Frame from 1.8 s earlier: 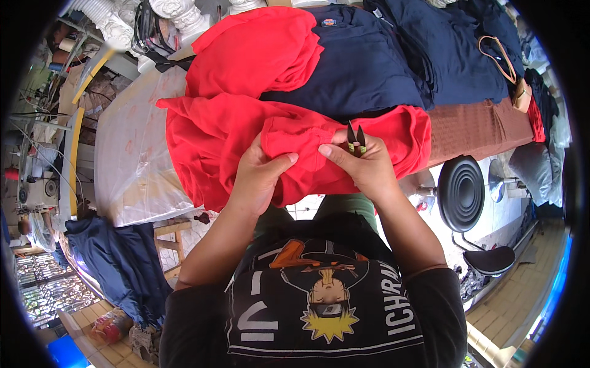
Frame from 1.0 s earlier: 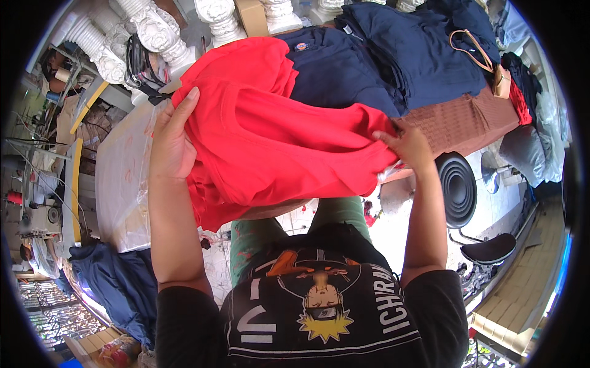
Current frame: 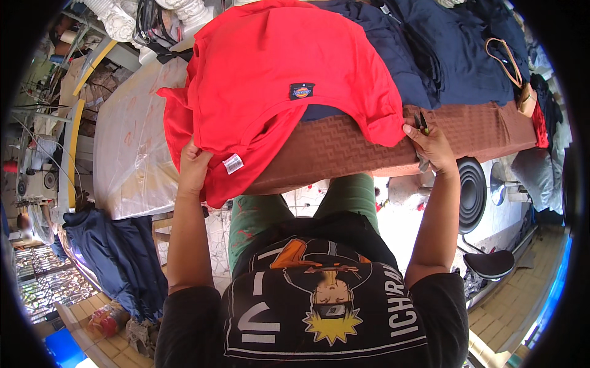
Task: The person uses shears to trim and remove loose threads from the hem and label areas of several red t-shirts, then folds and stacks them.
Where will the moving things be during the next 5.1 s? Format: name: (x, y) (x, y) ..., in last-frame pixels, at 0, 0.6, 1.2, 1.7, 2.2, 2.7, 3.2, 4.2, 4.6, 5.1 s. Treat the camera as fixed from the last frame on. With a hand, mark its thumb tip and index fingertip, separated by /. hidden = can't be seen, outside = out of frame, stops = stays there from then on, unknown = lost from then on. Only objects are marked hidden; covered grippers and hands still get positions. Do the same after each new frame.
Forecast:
red t-shirt: (277, 87) (262, 187) (266, 86) (246, 76) (230, 17) outside (295, 94) (291, 92) (292, 86) (289, 84)
black thread snips with yellow-green handles: (421, 124) (422, 111) (423, 97) (453, 43) (443, 65) (434, 81) (427, 93) (423, 104) (428, 103) (429, 99)
left hand: (209, 147)/(209, 129) (25, 166)/(34, 150) (160, 106)/(178, 101) (81, 91)/(94, 73) unknown
right hand: (405, 126)/(402, 121) (514, 114)/(509, 104) (403, 86)/(403, 97) (429, 32)/(439, 63) unknown

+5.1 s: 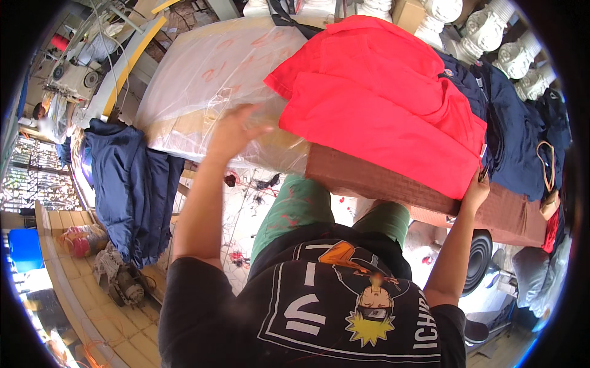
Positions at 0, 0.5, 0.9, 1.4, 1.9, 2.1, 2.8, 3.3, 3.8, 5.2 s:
red t-shirt: (378, 106) (380, 111) (367, 106) (367, 106) (367, 106) (368, 110) (397, 119) (348, 4) (122, 13) (335, 8)
red t-shirt: (378, 30) (378, 30) (378, 30) (378, 30) (378, 30) (378, 30) (378, 30) (378, 30) (378, 30) (369, 65)
black thread snips with yellow-green handles: (482, 175) (482, 178) (441, 152) (290, 150) (342, 123) (403, 117) (481, 173) (455, 71) outside (479, 140)
left hand: (253, 126)/(242, 109) (185, 185)/(183, 182) (276, 153)/(272, 146) (277, 159)/(277, 153) (272, 120)/(266, 113) (289, 103)/(284, 99) (279, 72)/(284, 69) unknown
right hand: (477, 166)/(477, 168) (476, 167)/(476, 171) (424, 141)/(440, 127) (300, 156)/(296, 144) (342, 131)/(342, 114) (406, 126)/(404, 106) (472, 167)/(471, 172) unknown

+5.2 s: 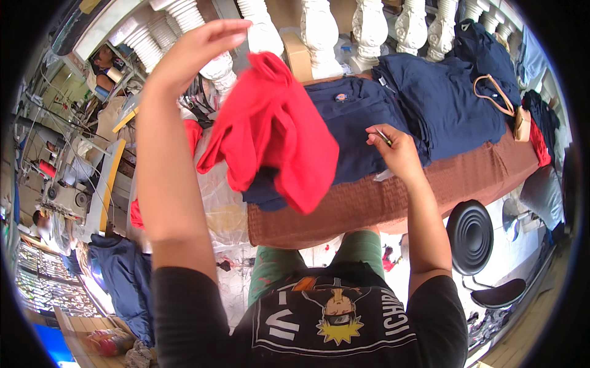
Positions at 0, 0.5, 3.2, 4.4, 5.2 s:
red t-shirt: (272, 133) (288, 159) (318, 166) (300, 169) (296, 174)
black thread snips with yellow-green handles: (383, 138) (359, 166) hidden (353, 194) (380, 189)
left hand: (234, 39)/(242, 27) outside outside (318, 212)/(318, 195) (311, 226)/(311, 215)
right hand: (372, 137)/(370, 131) (336, 166)/(343, 163) outside (344, 194)/(340, 185) (365, 189)/(360, 181)

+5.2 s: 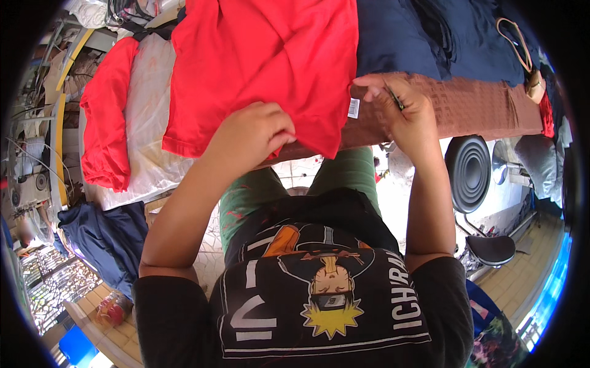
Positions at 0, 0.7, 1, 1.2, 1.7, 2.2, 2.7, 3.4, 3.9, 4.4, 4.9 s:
red t-shirt: (263, 69) (203, 102) (244, 99) (230, 83) (291, 64) (261, 78) (261, 78) (268, 78) stops
black thread snips with yellow-green handles: (394, 97) (441, 74) (381, 91) (328, 110) (484, 83) (391, 92) (297, 116) (308, 124) (309, 127) (302, 128) (317, 119)
right hand: (371, 93)/(363, 81) (389, 58)/(397, 47) (265, 120)/(300, 78) (283, 116)/(307, 90) (434, 66)/(435, 46) (423, 353)/(400, 354) (286, 129)/(288, 107) (301, 132)/(295, 120) (303, 134)/(298, 126) (296, 137)/(289, 125) (307, 131)/(303, 113)

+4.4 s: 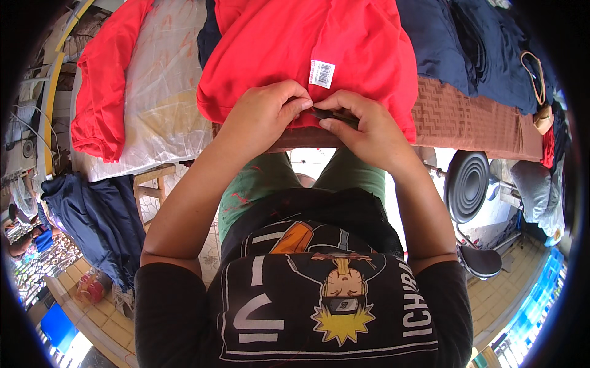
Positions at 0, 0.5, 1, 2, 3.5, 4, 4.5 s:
red t-shirt: (309, 57) (306, 56) (306, 55) (308, 52) (315, 44) (319, 46) (320, 46)
black thread snips with yellow-green handles: (334, 115) (355, 109) (331, 114) (358, 132) (405, 86) (373, 127) (367, 133)
left hand: (303, 105)/(302, 99) (264, 145)/(258, 133) (297, 124)/(300, 111) (243, 118)/(247, 130) (335, 111)/(339, 98) (335, 102)/(337, 99) (340, 106)/(341, 103)
right hand: (325, 123)/(319, 109) (342, 120)/(340, 100) (326, 119)/(323, 107) (358, 137)/(355, 119) (389, 86)/(402, 78) (368, 133)/(370, 119) (365, 138)/(366, 122)

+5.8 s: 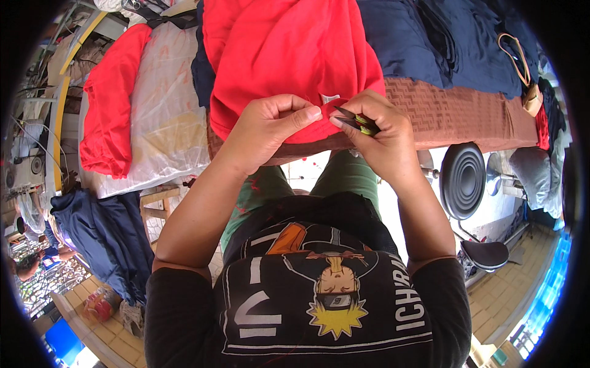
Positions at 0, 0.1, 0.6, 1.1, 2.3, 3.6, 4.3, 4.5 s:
red t-shirt: (293, 64) (292, 64) (281, 77) (309, 49) (367, 6) (344, 51) stops
black thread snips with yellow-green handles: (357, 121) (370, 121) (381, 144) (485, 134) hidden (349, 104) (340, 102) (344, 94)
left hand: (315, 111)/(320, 114) (316, 116)/(320, 121) (236, 171)/(239, 145) (156, 27)/(172, 4) (174, 78)/(168, 58) (318, 105)/(313, 100) (314, 101)/(310, 96) (313, 84)/(310, 79)
right hand: (336, 127)/(340, 111) (341, 129)/(343, 114) (352, 155)/(336, 127) (461, 119)/(458, 131) unknown

